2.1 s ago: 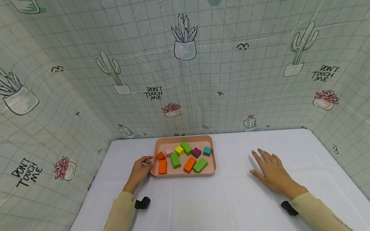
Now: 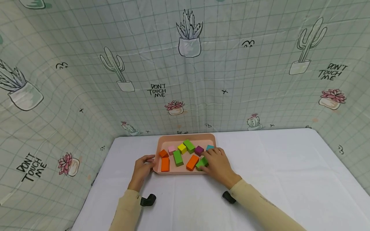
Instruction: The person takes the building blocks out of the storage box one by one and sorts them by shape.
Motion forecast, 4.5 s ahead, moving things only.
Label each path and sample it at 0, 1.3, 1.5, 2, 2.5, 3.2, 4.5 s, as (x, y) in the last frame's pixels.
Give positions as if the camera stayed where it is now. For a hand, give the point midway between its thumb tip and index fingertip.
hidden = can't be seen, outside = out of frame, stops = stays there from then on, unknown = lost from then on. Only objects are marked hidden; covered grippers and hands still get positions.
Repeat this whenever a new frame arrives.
green rectangular block: (202, 164) (207, 158) (214, 155) (235, 153) (237, 152) (230, 147) (226, 145)
right hand: (201, 161) (206, 158) (214, 155) (235, 152) (237, 151) (229, 146) (217, 143)

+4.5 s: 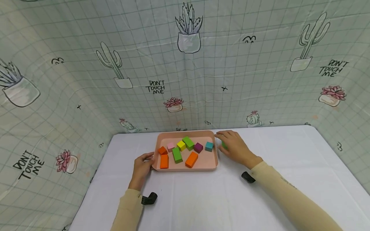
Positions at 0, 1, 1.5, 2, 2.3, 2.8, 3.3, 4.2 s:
teal cube: (209, 146) (209, 149) (215, 146) (233, 155) (232, 160) (229, 162) stops
right hand: (217, 141) (208, 150) (214, 146) (232, 155) (231, 159) (229, 161) (224, 156) (202, 147)

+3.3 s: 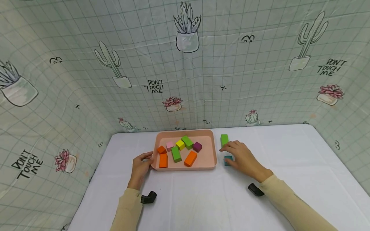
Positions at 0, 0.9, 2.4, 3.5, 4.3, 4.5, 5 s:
purple cube: (197, 147) (197, 147) (220, 147) (239, 162) stops
right hand: (223, 155) (201, 147) (222, 147) (241, 161) (239, 160) (236, 158) (214, 157)

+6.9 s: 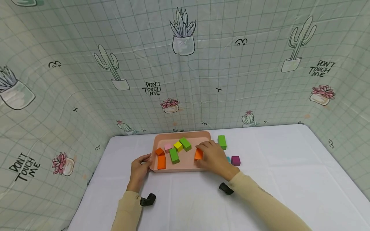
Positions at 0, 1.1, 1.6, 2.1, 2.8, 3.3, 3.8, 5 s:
orange rectangular block: (199, 154) (238, 142) (234, 142) stops
right hand: (198, 153) (238, 142) (234, 141) (231, 141) (216, 141) (200, 145) (191, 144) (186, 143)

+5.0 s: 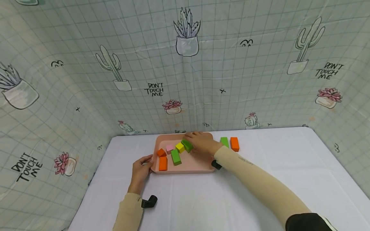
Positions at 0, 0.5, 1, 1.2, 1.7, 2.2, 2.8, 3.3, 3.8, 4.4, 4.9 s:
green rectangular block: (187, 146) (188, 146) (192, 148) (197, 142) (225, 134) (246, 138) (246, 146) stops
right hand: (188, 144) (188, 146) (192, 147) (197, 143) (224, 135) (246, 139) (245, 145) (243, 144) (231, 141) (202, 150) (188, 157)

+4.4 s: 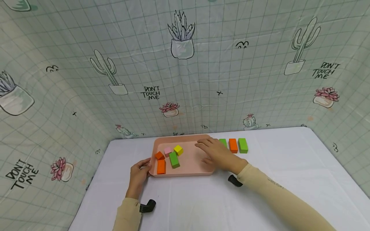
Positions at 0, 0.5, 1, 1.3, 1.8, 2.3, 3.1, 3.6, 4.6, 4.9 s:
green rectangular block: (175, 160) (175, 160) (175, 160) (174, 161) (174, 161) (176, 163) (199, 153) (230, 145) (255, 147) (255, 147)
right hand: (200, 152) (186, 159) (177, 160) (174, 163) (175, 162) (176, 162) (199, 153) (230, 146) (256, 147) (254, 147)

